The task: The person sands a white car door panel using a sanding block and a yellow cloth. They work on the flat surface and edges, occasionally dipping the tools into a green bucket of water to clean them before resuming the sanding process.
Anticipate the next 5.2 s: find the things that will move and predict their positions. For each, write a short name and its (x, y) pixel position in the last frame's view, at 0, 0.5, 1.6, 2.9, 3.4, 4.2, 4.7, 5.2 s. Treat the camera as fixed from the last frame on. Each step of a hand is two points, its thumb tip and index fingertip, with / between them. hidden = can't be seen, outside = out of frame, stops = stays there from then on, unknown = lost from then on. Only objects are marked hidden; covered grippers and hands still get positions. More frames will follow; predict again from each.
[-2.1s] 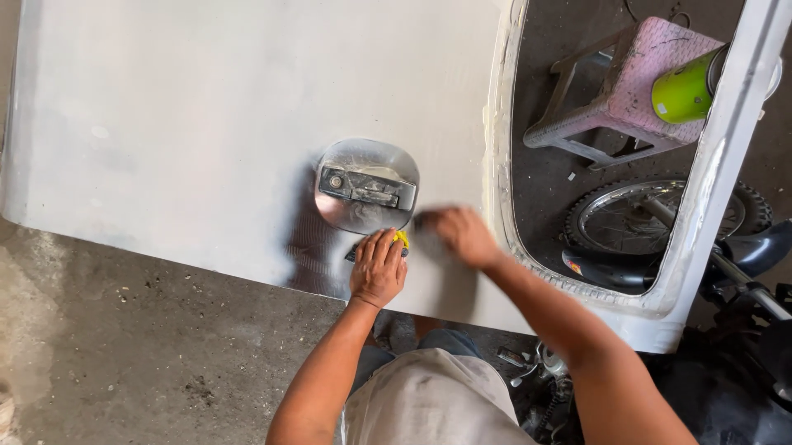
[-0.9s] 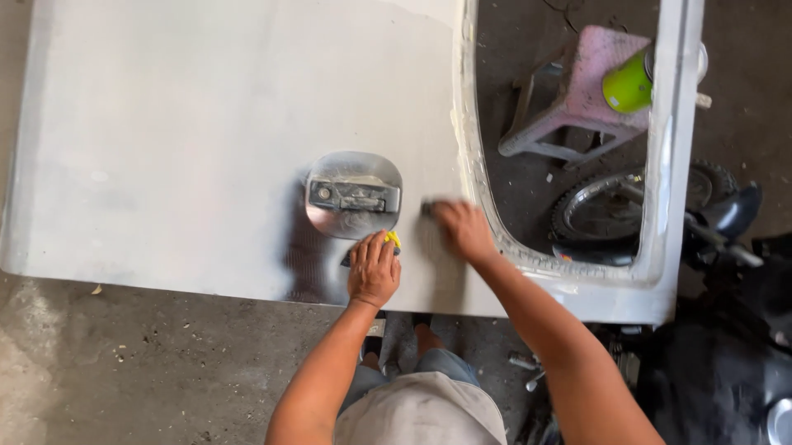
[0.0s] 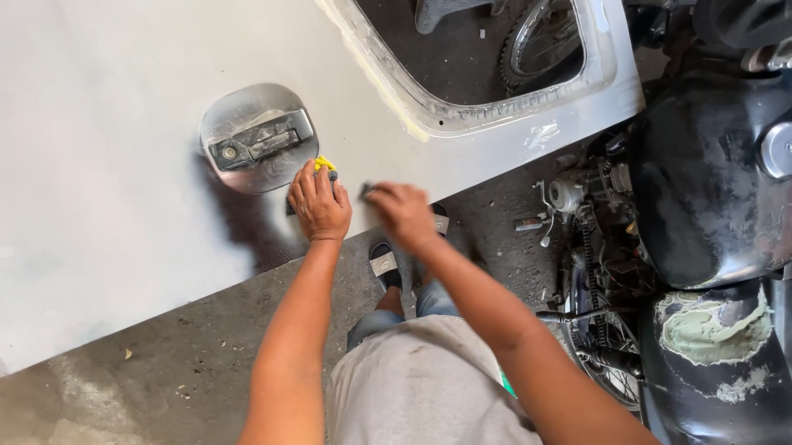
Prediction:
small dark sanding block: (369, 193) (401, 197) (533, 125) (540, 90) (516, 95) (278, 217) (325, 193) (368, 181)
yellow cloth bunched with dark gray sheet: (321, 171) (331, 170) (447, 154) (442, 151) (357, 171) (236, 179) (223, 185) (226, 185)
left hand: (338, 183)/(323, 167) (348, 183)/(335, 168) (457, 174)/(452, 154) (452, 171)/(446, 150) (364, 192)/(351, 170) (252, 201)/(231, 181) (239, 204)/(217, 187) (240, 205)/(221, 188)
right hand: (381, 210)/(374, 195) (415, 212)/(403, 202) (541, 140)/(534, 131) (538, 103)/(538, 95) (513, 107)/(517, 96) (300, 227)/(285, 216) (325, 199)/(322, 196) (371, 192)/(369, 180)

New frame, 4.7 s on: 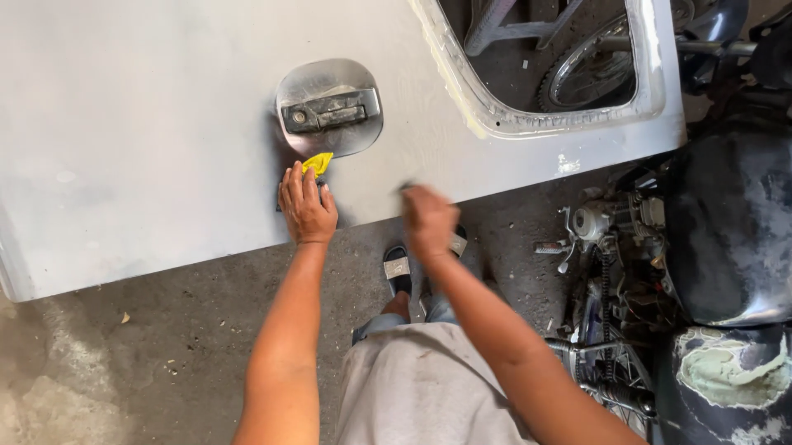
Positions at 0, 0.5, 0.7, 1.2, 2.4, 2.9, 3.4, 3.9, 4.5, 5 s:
small dark sanding block: (407, 190) (453, 187) (349, 214) (356, 176) (375, 68) (378, 93) (360, 120) (321, 62) (350, 13) outside
yellow cloth bunched with dark gray sheet: (314, 167) (317, 168) (317, 167) (318, 164) (322, 96) (303, 90) (270, 97) stops
left hand: (325, 187)/(309, 168) (326, 188)/(312, 170) (327, 187)/(312, 168) (327, 185)/(314, 164) (338, 108)/(327, 91) (332, 101)/(324, 87) (269, 95)/(258, 87) stops
right hand: (407, 197)/(403, 193) (453, 198)/(454, 187) (367, 223)/(355, 210) (375, 195)/(359, 177) (397, 87)/(379, 68) (397, 112)/(382, 92) (375, 129)/(363, 113) (344, 76)/(326, 62) (368, 35)/(355, 16) (359, 8)/outside

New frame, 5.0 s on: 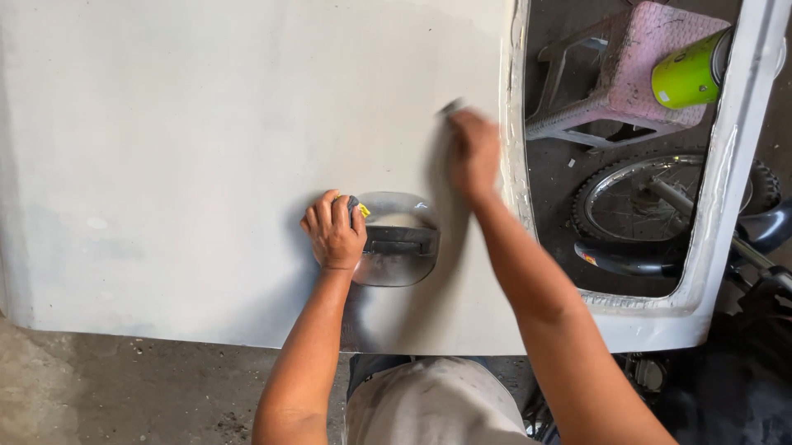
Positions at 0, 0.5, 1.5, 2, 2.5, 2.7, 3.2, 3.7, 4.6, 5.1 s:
small dark sanding block: (452, 110) (470, 90) (415, 120) (329, 197) (305, 260) (321, 208) (429, 275) (445, 285) (466, 338) outside
yellow cloth bunched with dark gray sheet: (358, 208) (359, 211) (354, 221) (296, 284) (295, 282) (288, 290) (284, 294) (284, 294) (448, 333) outside
left hand: (355, 207)/(345, 198) (357, 209)/(348, 200) (347, 226)/(337, 215) (298, 293)/(284, 290) (293, 297)/(280, 291) (288, 305)/(278, 295) (286, 300)/(274, 290) (286, 298)/(274, 289) (444, 337)/(445, 324) outside/(551, 440)
right hand: (458, 135)/(447, 116) (477, 111)/(470, 94) (419, 145)/(409, 127) (356, 217)/(345, 204) (333, 267)/(316, 261) (345, 225)/(326, 211) (427, 290)/(430, 276) (445, 296)/(442, 287) (467, 354)/(475, 343) outside

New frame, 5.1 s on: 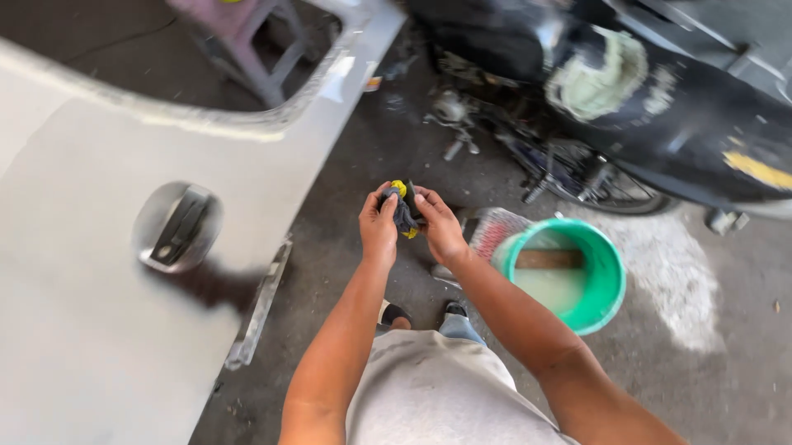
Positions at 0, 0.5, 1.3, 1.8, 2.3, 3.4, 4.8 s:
small dark sanding block: (412, 200) (603, 288) (606, 343) (602, 359) (597, 376) (622, 348) (611, 315)
yellow cloth bunched with dark gray sheet: (400, 205) (579, 279) (584, 338) (536, 352) (547, 354) (575, 343) (596, 306)
left hand: (394, 198)/(392, 185) (570, 277)/(567, 270) (585, 337)/(585, 325) (541, 354)/(533, 343) (524, 323)/(529, 331) (552, 319)/(553, 317) (599, 297)/(592, 293)
right hand: (418, 200)/(411, 191) (592, 289)/(600, 285) (596, 343)/(608, 331) (528, 364)/(527, 356) (585, 378)/(588, 359) (614, 351)/(609, 337) (611, 300)/(598, 297)

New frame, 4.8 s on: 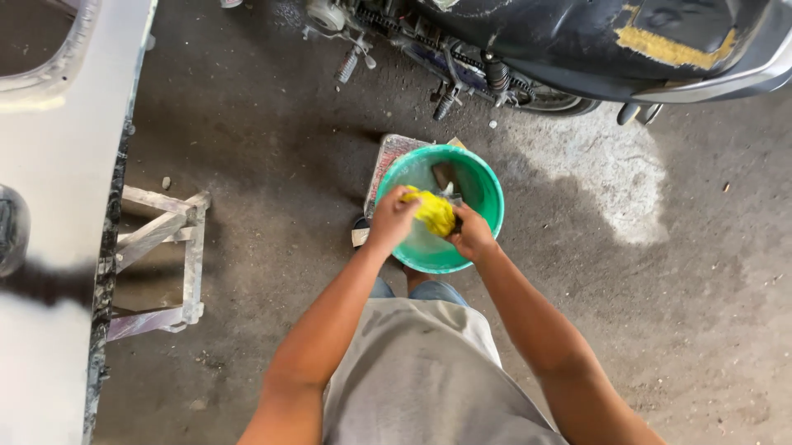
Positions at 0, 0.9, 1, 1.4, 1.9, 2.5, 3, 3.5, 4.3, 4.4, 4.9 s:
small dark sanding block: (455, 220) (412, 208) (407, 206) (384, 200) (147, 269) outside outside outside outside (9, 360) outside
yellow cloth bunched with dark gray sheet: (432, 211) (445, 204) (434, 197) (361, 199) (41, 296) (10, 269) outside outside outside stops
left hand: (422, 201)/(421, 197) (452, 202)/(436, 195) (455, 211)/(426, 188) (376, 215)/(352, 189) (60, 302)/(23, 300) (52, 257)/(16, 250) outside outside outside outside outside
right hand: (454, 204)/(444, 202) (453, 209)/(439, 207) (450, 200)/(428, 197) (383, 195)/(374, 193) (130, 263)/(132, 260) outside outside outside outside (9, 339)/(2, 349) (8, 271)/outside

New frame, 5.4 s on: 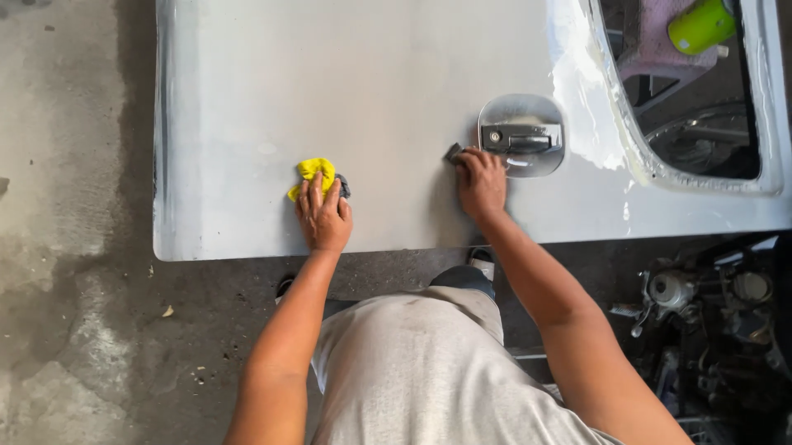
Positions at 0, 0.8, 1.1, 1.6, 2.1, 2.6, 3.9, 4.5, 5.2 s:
small dark sanding block: (455, 155) (434, 165) (404, 237) (418, 226) (420, 173) (428, 171) (390, 221) (417, 248) (443, 144)
yellow cloth bunched with dark gray sheet: (318, 177) (349, 176) (353, 175) stops
left hand: (342, 201)/(338, 181) (373, 204)/(369, 182) stops
right hand: (461, 167)/(459, 156) (443, 188)/(433, 180) (421, 242)/(409, 236) (437, 235)/(424, 229) (439, 187)/(427, 175) (449, 186)/(437, 174) (409, 230)/(391, 224) (440, 239)/(423, 238) (448, 157)/(445, 145)

